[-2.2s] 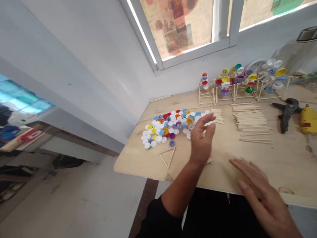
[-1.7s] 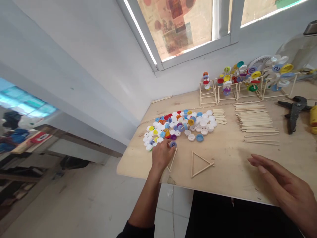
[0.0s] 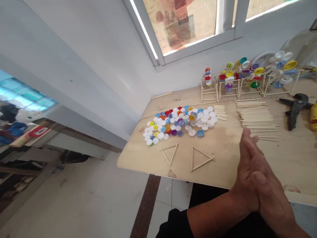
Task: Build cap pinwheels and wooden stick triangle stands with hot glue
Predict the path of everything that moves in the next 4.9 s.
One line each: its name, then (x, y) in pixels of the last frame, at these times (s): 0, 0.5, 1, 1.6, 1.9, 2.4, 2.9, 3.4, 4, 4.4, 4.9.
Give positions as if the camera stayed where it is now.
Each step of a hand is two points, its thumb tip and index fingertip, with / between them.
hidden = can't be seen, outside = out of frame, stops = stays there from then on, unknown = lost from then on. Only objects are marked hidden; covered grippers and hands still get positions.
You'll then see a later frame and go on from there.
wooden stick triangle: (170, 153) (170, 153) (170, 153) (170, 153) (170, 153) (170, 153) (170, 153) (170, 151) (169, 150) (173, 152) (177, 151)
left hand: (260, 156)/(247, 130) (227, 179)/(236, 169) (202, 163)/(198, 151) (202, 162)/(196, 149) (201, 161)/(198, 159) (201, 161)/(198, 165) (201, 162)/(198, 165) (174, 158)/(176, 158) (172, 154)/(174, 156) (174, 157)/(177, 159) (176, 154)/(178, 155)
right hand: (249, 171)/(249, 141) (290, 151)/(269, 144) (268, 158)/(260, 151) (265, 159)/(259, 153) (264, 159)/(258, 152) (264, 159)/(258, 151) (263, 159)/(258, 151) (263, 161)/(258, 153) stops

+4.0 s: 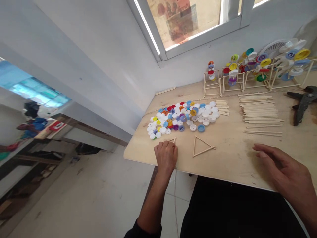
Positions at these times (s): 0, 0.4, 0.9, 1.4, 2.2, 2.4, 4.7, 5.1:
wooden stick triangle: (170, 144) (174, 146) (178, 145) (178, 144) (178, 143) (179, 144) (177, 147) (177, 147)
right hand: (261, 155)/(256, 149) (261, 155)/(255, 149) (262, 155)/(257, 149) (260, 155)/(256, 149) (259, 155)/(255, 150) (259, 155)/(255, 149) (185, 157)/(182, 149) (189, 155)/(186, 147)

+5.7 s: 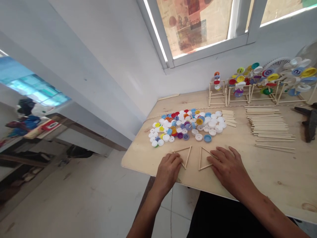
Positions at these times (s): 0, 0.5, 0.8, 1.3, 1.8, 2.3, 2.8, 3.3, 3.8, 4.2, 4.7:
wooden stick triangle: (184, 155) (180, 152) (179, 150) (179, 150) (181, 147) (178, 148) stops
wooden stick triangle: (206, 159) (197, 153) (195, 152) (196, 152) (198, 150) stops
large light blue bottle cap: (208, 139) (208, 139) (208, 139) (208, 139) (208, 139) (208, 139) (212, 140) (216, 144) stops
left hand: (180, 164)/(183, 165) (176, 158)/(179, 159) (175, 157)/(178, 158) (174, 157)/(177, 156) (188, 159)/(192, 158) (207, 144)/(209, 146) (211, 143)/(212, 147) (205, 134)/(207, 132) (195, 128)/(194, 121) (192, 129)/(190, 123) (164, 133)/(164, 130)
right hand: (213, 163)/(208, 160) (206, 156)/(201, 156) (205, 156)/(199, 155) (204, 155)/(198, 155) (233, 161)/(224, 156) (243, 163)/(236, 156) (234, 154)/(227, 149) (230, 152)/(225, 148) (231, 152)/(226, 148) stops

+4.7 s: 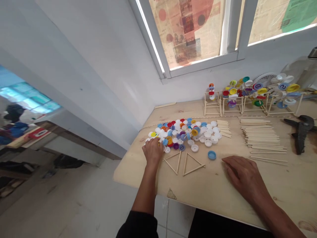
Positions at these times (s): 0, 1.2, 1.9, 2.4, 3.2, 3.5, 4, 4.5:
white cap hub with stick spokes: hidden hidden (152, 136) (196, 168) (221, 184) stops
large light blue bottle cap: (212, 155) (212, 155) (212, 155) (212, 155) (212, 155) (212, 155) (218, 155) (223, 156)
white bottle cap: (195, 148) (195, 148) (195, 148) (195, 148) (195, 148) (195, 147) (205, 150) (210, 151)
left hand: (160, 144)/(160, 140) (161, 140)/(160, 137) (155, 137)/(152, 135) (194, 171)/(192, 164) (197, 166)/(199, 163) (195, 155)/(195, 153) (202, 152)/(203, 155) (204, 157)/(208, 156)
right hand: (227, 166)/(223, 162) (227, 166)/(223, 162) (227, 166)/(223, 162) (230, 165)/(225, 160) (219, 157)/(215, 154) (213, 157)/(211, 156) (220, 157)/(219, 158) (229, 158)/(223, 156)

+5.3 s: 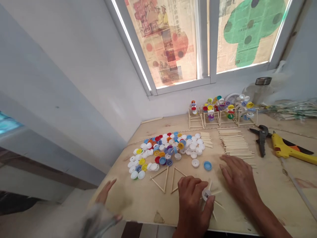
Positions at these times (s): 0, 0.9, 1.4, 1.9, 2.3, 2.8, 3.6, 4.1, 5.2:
white cap hub with stick spokes: (207, 194) (208, 198) (210, 196) (211, 197) (210, 196) (209, 195) (209, 197) (207, 194) (186, 177)
left hand: (208, 195)/(208, 188) (215, 204)/(214, 193) (217, 204)/(213, 191) (219, 204)/(213, 191) (220, 205)/(214, 190) (220, 207)/(215, 192) (217, 207)/(215, 195) (212, 200)/(209, 187) (189, 179)/(188, 168)
right hand: (222, 166)/(220, 159) (229, 164)/(241, 146) (228, 164)/(240, 146) (228, 165)/(238, 146) (228, 165)/(237, 146) (229, 165)/(235, 146) (231, 169)/(236, 150) (232, 174)/(234, 155) (215, 168)/(211, 163)

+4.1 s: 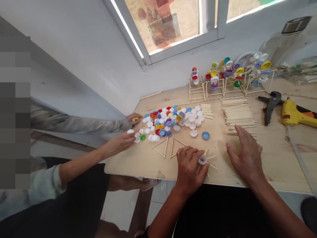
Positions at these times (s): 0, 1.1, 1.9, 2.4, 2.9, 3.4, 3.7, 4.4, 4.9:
white cap hub with stick spokes: (203, 159) (183, 146) (182, 146) (186, 135) (188, 134) (193, 141) (197, 145) (204, 148) (198, 153)
white bottle cap: (194, 134) (194, 134) (194, 134) (200, 132) stops
left hand: (206, 164)/(205, 154) (186, 148)/(185, 138) (185, 148)/(185, 139) (187, 137)/(189, 129) (189, 138)/(192, 130) (192, 141)/(191, 135) (195, 146)/(193, 140) (196, 162)/(192, 147) (196, 161)/(193, 148)
right hand: (229, 143)/(235, 125) (213, 139)/(209, 133) (198, 134)/(194, 131) (205, 132)/(204, 135) (205, 132)/(205, 136) (205, 142)/(201, 138) (203, 153)/(200, 144) (206, 154)/(206, 148) (200, 160)/(201, 154)

